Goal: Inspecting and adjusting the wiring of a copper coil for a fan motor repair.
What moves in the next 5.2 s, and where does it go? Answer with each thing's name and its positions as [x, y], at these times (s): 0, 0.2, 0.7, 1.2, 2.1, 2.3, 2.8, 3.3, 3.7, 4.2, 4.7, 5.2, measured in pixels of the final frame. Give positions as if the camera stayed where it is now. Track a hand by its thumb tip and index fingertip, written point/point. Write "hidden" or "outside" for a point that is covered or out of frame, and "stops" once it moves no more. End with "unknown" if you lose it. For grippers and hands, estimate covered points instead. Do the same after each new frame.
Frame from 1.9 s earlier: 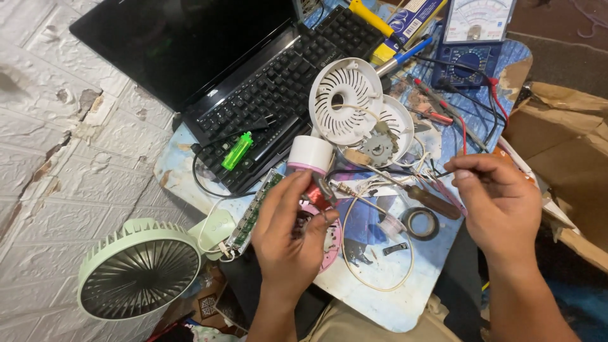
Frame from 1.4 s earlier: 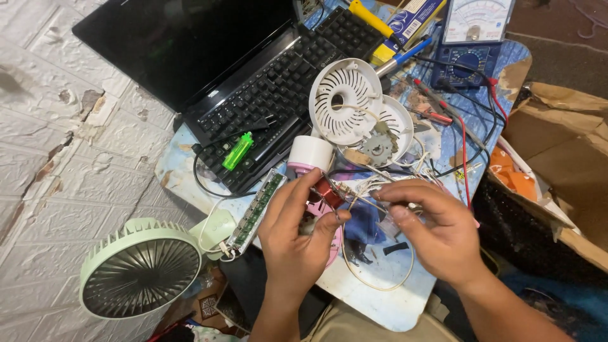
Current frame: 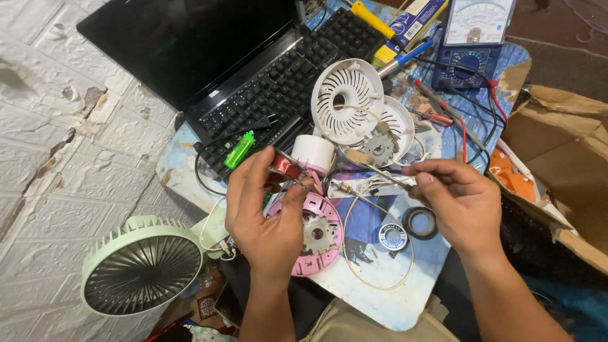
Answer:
copper wire coil on a dark bobbin: [287, 166] [294, 171] [316, 180] [325, 185] [314, 185] [326, 191] [334, 196] [333, 195] [335, 196] [327, 197] [331, 198] [341, 205]
left hand: [301, 177]/[269, 152] [302, 184]/[280, 159] [320, 194]/[304, 165] [325, 198]/[321, 170] [313, 200]/[305, 171] [323, 203]/[323, 175] [330, 208]/[334, 181] [328, 207]/[332, 180] [331, 208]/[335, 179] [323, 209]/[326, 182] [340, 215]/[324, 182] [354, 223]/[334, 187]
right hand: [421, 176]/[416, 169] [442, 164]/[439, 157] [391, 168]/[387, 142] [425, 172]/[409, 143] [436, 165]/[437, 163] [376, 191]/[350, 173] [429, 175]/[419, 156] [453, 163]/[449, 160] [391, 222]/[383, 218] [481, 161]/[478, 154] [510, 121]/[509, 116] [410, 209]/[409, 204]

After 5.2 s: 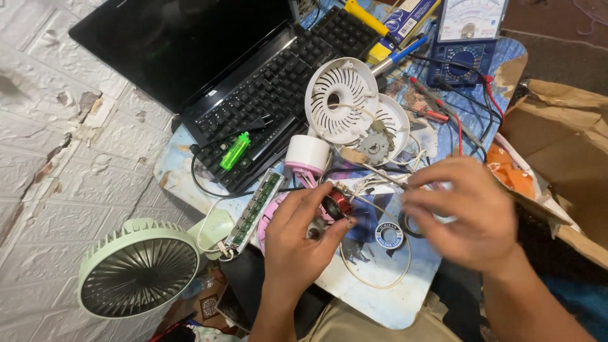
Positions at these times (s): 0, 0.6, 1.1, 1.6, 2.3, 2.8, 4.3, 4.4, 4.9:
copper wire coil on a dark bobbin: [337, 203] [345, 203] [349, 204] [320, 207] [240, 159] [216, 156] [231, 138] [226, 141] [231, 167]
left hand: [351, 221]/[330, 185] [352, 218]/[340, 189] [344, 219]/[344, 186] [316, 223]/[315, 188] [241, 185]/[214, 136] [217, 178]/[191, 138] [242, 146]/[212, 127] [243, 150]/[207, 132] [243, 175]/[210, 153]
right hand: [406, 206]/[405, 201] [394, 209]/[388, 207] [430, 172]/[419, 171] [442, 151]/[433, 149] [411, 181]/[398, 165] [382, 244]/[382, 230] [448, 151]/[440, 160] [456, 152]/[446, 158] [441, 152]/[428, 154]

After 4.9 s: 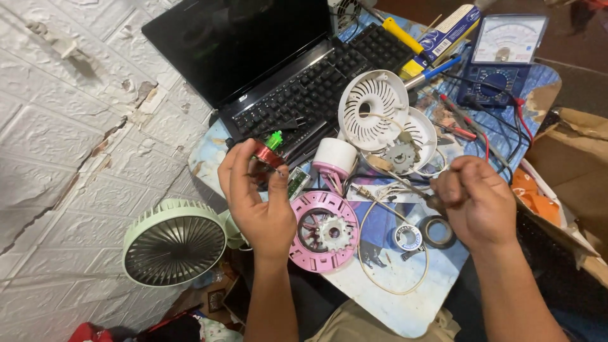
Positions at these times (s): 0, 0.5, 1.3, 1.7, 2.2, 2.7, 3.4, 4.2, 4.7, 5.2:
copper wire coil on a dark bobbin: [269, 158] [285, 157] [286, 135] [309, 145] [360, 176] [365, 178] [379, 192] [295, 159] [270, 155] [286, 168]
left hand: [278, 166]/[252, 143] [297, 169]/[271, 145] [302, 144]/[272, 122] [319, 160]/[295, 131] [364, 195]/[351, 156] [377, 198]/[359, 158] [361, 204]/[384, 177] [292, 177]/[282, 144] [282, 176]/[250, 144] [295, 192]/[260, 155]
right hand: [467, 166]/[453, 167] [383, 202]/[384, 196] [403, 274]/[394, 264] [409, 249]/[406, 242] [391, 192]/[383, 185] [405, 207]/[401, 198] [446, 187]/[444, 177] [457, 183]/[446, 183] [465, 169]/[457, 167] [460, 154]/[453, 144]

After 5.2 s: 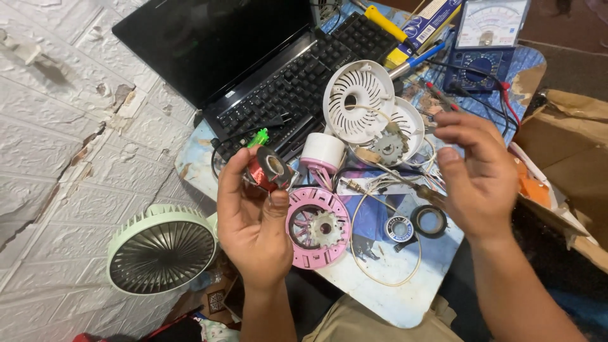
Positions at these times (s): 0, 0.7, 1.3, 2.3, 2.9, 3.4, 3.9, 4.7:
copper wire coil on a dark bobbin: [269, 169] [279, 156] [290, 166] [322, 180] [337, 177] [302, 170] [323, 208] [285, 178]
left hand: [279, 193]/[242, 157] [298, 169]/[267, 146] [284, 182]/[286, 154] [314, 193]/[307, 167] [337, 191]/[330, 162] [296, 183]/[292, 157] [313, 222]/[329, 187] [286, 198]/[267, 160]
right hand: [445, 146]/[438, 135] [402, 249]/[387, 244] [538, 247]/[520, 246] [353, 220]/[363, 180] [377, 230]/[373, 219] [554, 210]/[517, 209] [572, 129]/[546, 139] [579, 124]/[556, 170]

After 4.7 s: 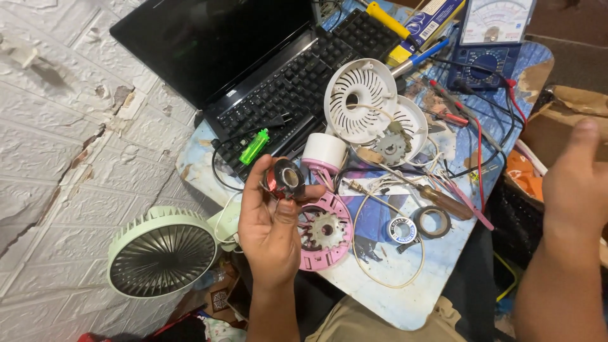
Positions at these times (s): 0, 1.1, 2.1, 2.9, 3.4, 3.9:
copper wire coil on a dark bobbin: [285, 179] [291, 176] [331, 195] [306, 189] [311, 167] [309, 168]
left hand: [286, 199]/[267, 160] [300, 199]/[274, 157] [338, 213]/[328, 170] [313, 205]/[307, 166] [316, 182]/[304, 143] [315, 187]/[300, 141]
right hand: [589, 120]/[564, 168] [410, 173]/[399, 163] [419, 157]/[404, 154] [444, 83]/[443, 74] [418, 213]/[409, 207] [311, 198]/[325, 214]

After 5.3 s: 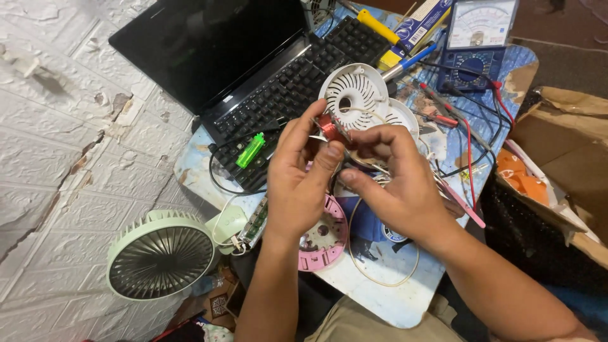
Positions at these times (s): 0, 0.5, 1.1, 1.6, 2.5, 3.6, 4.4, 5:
copper wire coil on a dark bobbin: [332, 129] [336, 137] [348, 177] [303, 153] [308, 185] [235, 161] [212, 159] [194, 166]
left hand: [337, 143]/[323, 102] [343, 155]/[326, 113] [341, 191]/[348, 149] [307, 168]/[294, 138] [291, 201]/[312, 167] [219, 182]/[228, 142] [210, 180]/[194, 151] [189, 190]/[175, 156]
right hand: [346, 173]/[360, 138] [383, 183]/[376, 175] [458, 104]/[445, 103] [435, 167]/[427, 162] [597, 145]/[579, 145] [469, 129]/[462, 130] [503, 129]/[495, 132] [454, 142]/[451, 124]

